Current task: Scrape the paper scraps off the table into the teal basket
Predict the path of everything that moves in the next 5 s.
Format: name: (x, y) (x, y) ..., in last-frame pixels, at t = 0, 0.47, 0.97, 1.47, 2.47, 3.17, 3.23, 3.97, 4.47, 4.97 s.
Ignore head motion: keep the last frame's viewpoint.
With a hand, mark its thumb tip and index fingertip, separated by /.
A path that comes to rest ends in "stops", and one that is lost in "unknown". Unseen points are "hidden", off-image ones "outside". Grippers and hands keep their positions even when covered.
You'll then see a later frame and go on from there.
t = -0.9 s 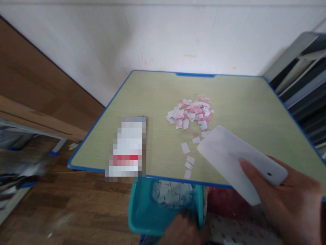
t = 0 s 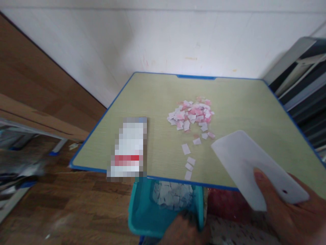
white plastic scraper: (256, 170) (251, 172) hidden hidden (252, 173) (228, 182) (225, 185) (210, 187) (195, 185) (194, 214)
small bunch of white paper scraps: (190, 163) (190, 163) (190, 163) (190, 163) (190, 163) (184, 168) (183, 170) (174, 175) hidden hidden
left hand: (203, 234)/(206, 230) (202, 235)/(206, 228) (200, 235)/(206, 227) (198, 236)/(204, 228) (197, 233)/(206, 223) (199, 236)/(205, 229) (200, 236)/(205, 232) (200, 234)/(205, 230) (200, 233)/(207, 228) unknown
right hand: (258, 172)/(260, 170) (265, 196)/(265, 184) unknown

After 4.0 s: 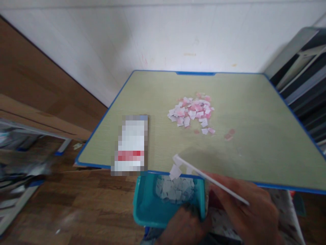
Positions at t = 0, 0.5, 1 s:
white plastic scraper: (210, 179) (196, 178) (195, 203)
right hand: (218, 183)/(204, 178) (206, 183)/(191, 179) (215, 218)/(202, 201)

